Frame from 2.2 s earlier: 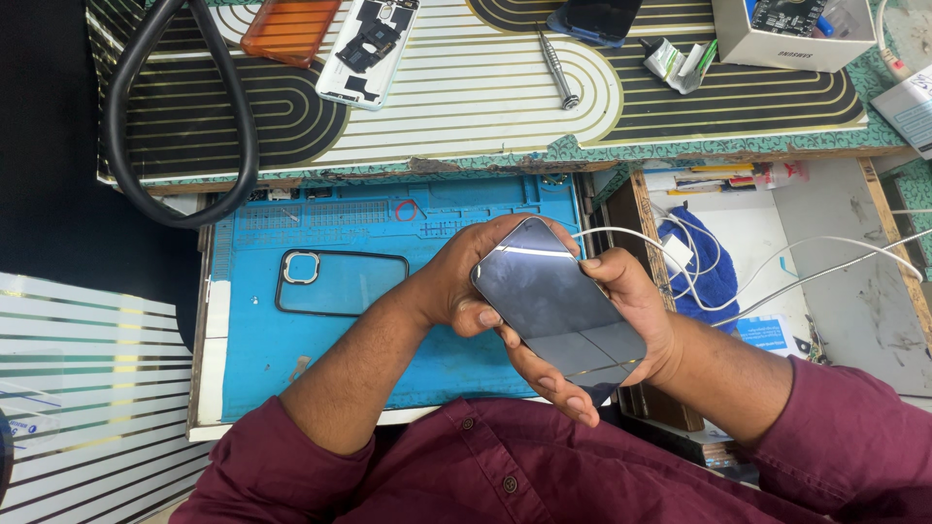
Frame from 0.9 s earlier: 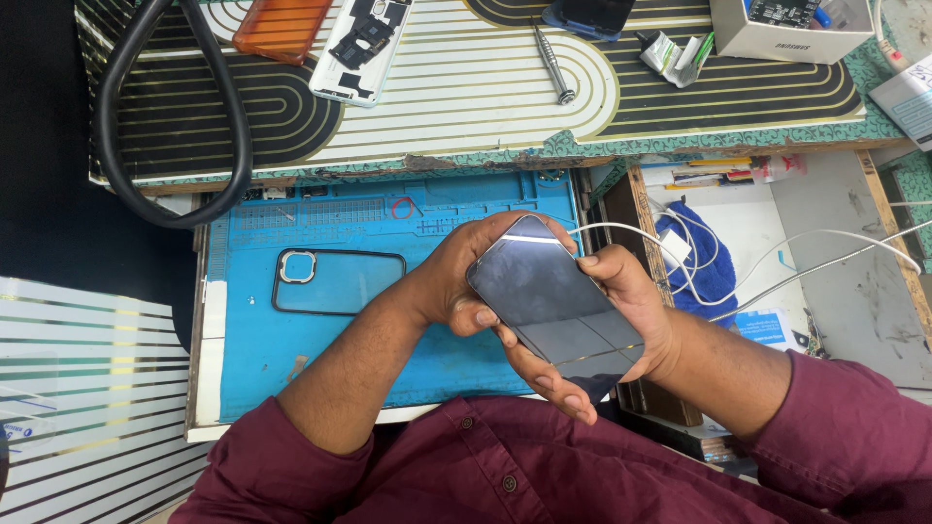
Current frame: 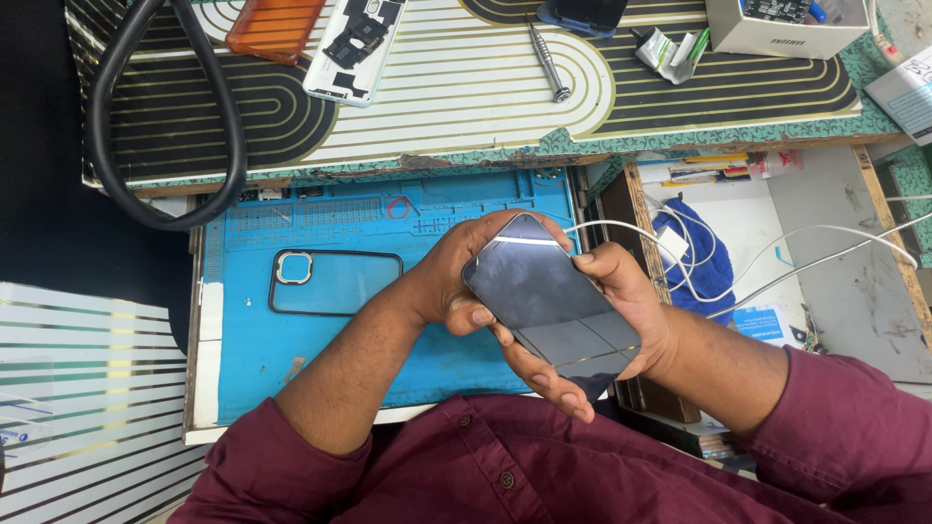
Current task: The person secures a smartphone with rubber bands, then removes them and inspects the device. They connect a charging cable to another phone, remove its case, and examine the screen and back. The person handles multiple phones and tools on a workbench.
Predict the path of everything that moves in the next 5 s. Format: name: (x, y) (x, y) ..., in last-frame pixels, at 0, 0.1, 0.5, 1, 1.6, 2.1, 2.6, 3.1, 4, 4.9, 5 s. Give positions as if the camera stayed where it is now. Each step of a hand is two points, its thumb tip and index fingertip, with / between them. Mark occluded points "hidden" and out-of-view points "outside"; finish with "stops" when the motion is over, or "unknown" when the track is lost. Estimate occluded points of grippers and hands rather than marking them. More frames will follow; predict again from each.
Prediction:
black smartphone: (552, 304) (552, 304) (552, 304) (551, 302) (551, 304) (551, 305) (551, 308) (551, 311) (554, 332) (472, 257) (457, 241)
left hand: (493, 322)/(557, 244) (493, 322)/(557, 244) (493, 319)/(552, 250) (494, 320)/(552, 250) (493, 321)/(558, 244) (495, 324)/(553, 252) (491, 328)/(554, 247) (492, 333)/(552, 252) (498, 371)/(558, 280) (427, 257)/(497, 208) (399, 232)/(478, 187)
right hand: (586, 250)/(506, 336) (586, 249)/(506, 337) (584, 250)/(506, 337) (585, 250)/(505, 337) (585, 251)/(505, 340) (584, 253)/(505, 340) (585, 256)/(504, 344) (585, 259)/(504, 346) (595, 288)/(510, 377) (556, 207)/(521, 244) (600, 160)/(581, 176)

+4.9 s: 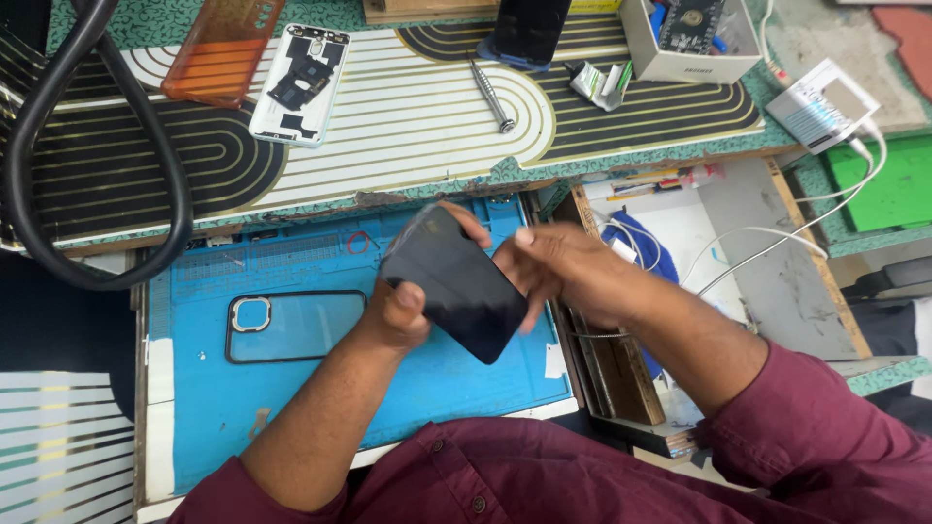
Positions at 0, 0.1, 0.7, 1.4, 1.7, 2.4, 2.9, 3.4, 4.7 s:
black smartphone: (453, 282) (437, 267) (410, 250) (431, 247) (451, 237) (445, 230) (447, 234) stops
thin metal pry tool: hidden hidden hidden outside (500, 160) (473, 197) (475, 203) stops
left hand: (411, 287)/(471, 232) (381, 265)/(451, 212) (342, 231)/(424, 189) (378, 216)/(442, 181) (444, 215)/(454, 176) (468, 228)/(461, 176) (473, 239)/(467, 185) (474, 240)/(469, 191) (479, 238)/(473, 184)
right hand: (526, 227)/(494, 264) (563, 180)/(545, 195) (641, 9)/outside (706, 12)/(712, 2) (517, 172)/(517, 149) (481, 210)/(492, 194) (482, 212)/(495, 198) (480, 212)/(495, 202) (472, 219)/(494, 214)

